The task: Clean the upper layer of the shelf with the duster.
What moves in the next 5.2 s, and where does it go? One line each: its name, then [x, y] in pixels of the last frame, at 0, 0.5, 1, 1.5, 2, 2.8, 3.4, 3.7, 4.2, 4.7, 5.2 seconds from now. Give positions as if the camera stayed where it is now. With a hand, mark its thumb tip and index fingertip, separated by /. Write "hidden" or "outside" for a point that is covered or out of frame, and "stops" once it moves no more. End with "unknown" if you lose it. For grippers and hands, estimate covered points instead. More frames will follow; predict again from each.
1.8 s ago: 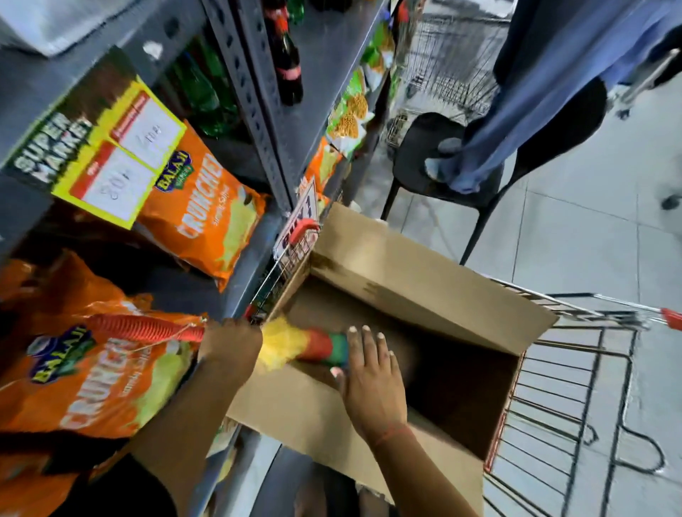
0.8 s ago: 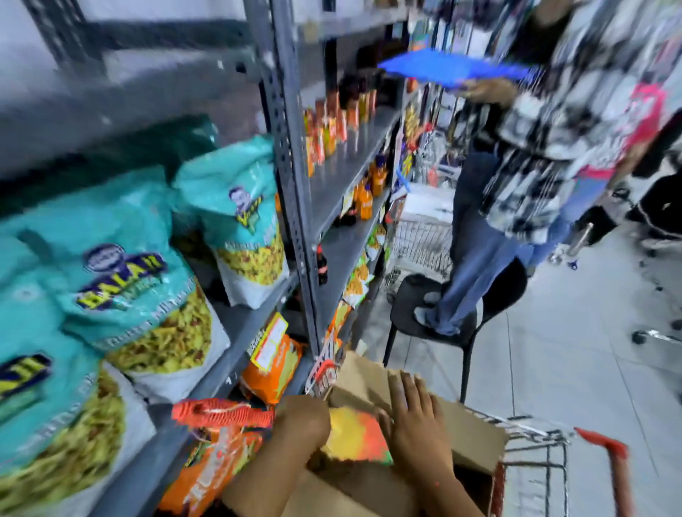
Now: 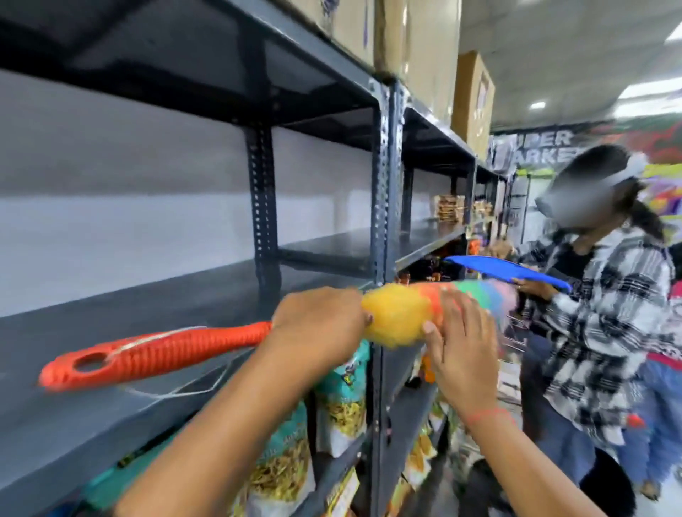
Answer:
rainbow feather duster with red handle: [382, 314] [189, 314] [142, 346] [85, 338] [84, 322] [14, 397] outside outside hidden hidden hidden
left hand: [371, 306]/[358, 309] [171, 309]/[159, 323] [123, 350]/[117, 353] [61, 341]/[49, 344] [64, 321]/[48, 323] outside outside unknown
right hand: [428, 311]/[442, 293] [320, 283]/[330, 260] [256, 311]/[270, 279] [221, 294]/[262, 257] [216, 297]/[250, 253] [210, 302]/[240, 255] outside/[20, 288] outside outside outside unknown

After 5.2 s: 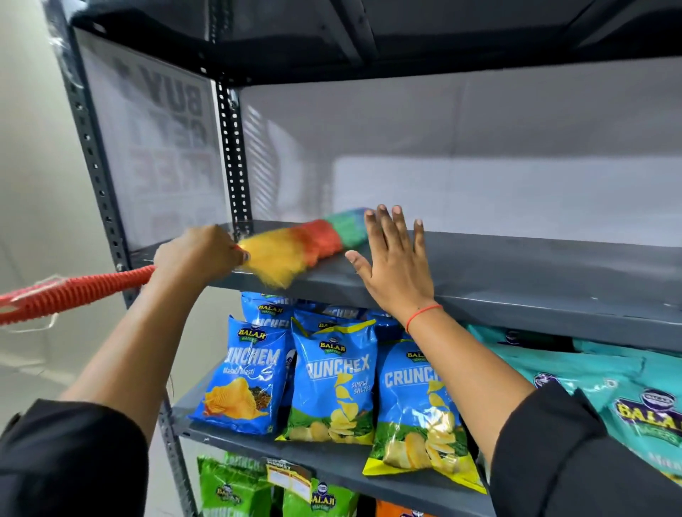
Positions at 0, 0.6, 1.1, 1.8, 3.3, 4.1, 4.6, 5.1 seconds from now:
rainbow feather duster with red handle: [256, 256] [204, 238] [172, 244] [159, 243] [279, 245] [416, 237] [481, 257] [551, 248]
left hand: [247, 253]/[231, 256] [194, 237]/[172, 248] [156, 242]/[144, 251] [145, 238]/[139, 247] [266, 244]/[264, 252] [408, 232]/[393, 247] [470, 252]/[442, 259] [542, 244]/[511, 247]
right hand: [349, 251]/[371, 207] [294, 249]/[315, 208] [241, 248]/[261, 205] [198, 255]/[207, 210] [341, 264]/[360, 226] [424, 259]/[451, 221] [532, 259]/[562, 230] [564, 266]/[589, 240]

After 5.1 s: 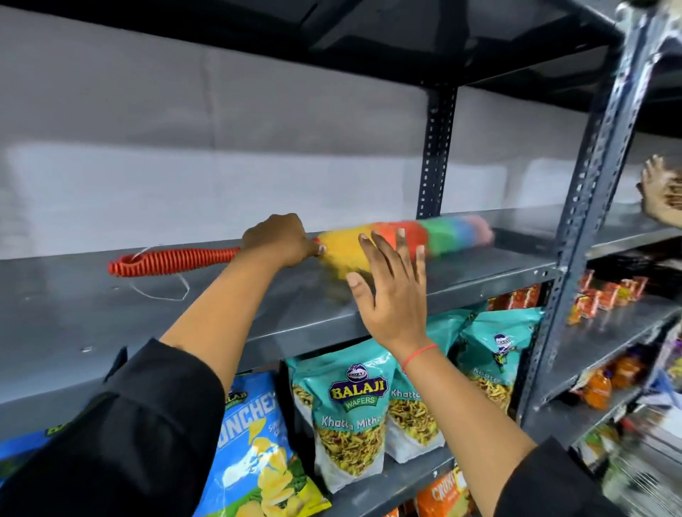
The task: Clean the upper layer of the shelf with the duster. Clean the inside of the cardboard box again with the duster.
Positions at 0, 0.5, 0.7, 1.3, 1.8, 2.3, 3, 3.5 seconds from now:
rainbow feather duster with red handle: [332, 246] [324, 238] [345, 241] [448, 316] [465, 475] outside outside outside
left hand: [324, 245]/[297, 252] [318, 235]/[293, 242] [342, 241]/[308, 248] [470, 315]/[399, 320] [438, 430]/[436, 426] outside outside outside
right hand: [351, 267]/[362, 236] [352, 269]/[358, 244] [377, 270]/[391, 238] [588, 313]/[610, 276] [547, 454]/[560, 427] outside outside outside

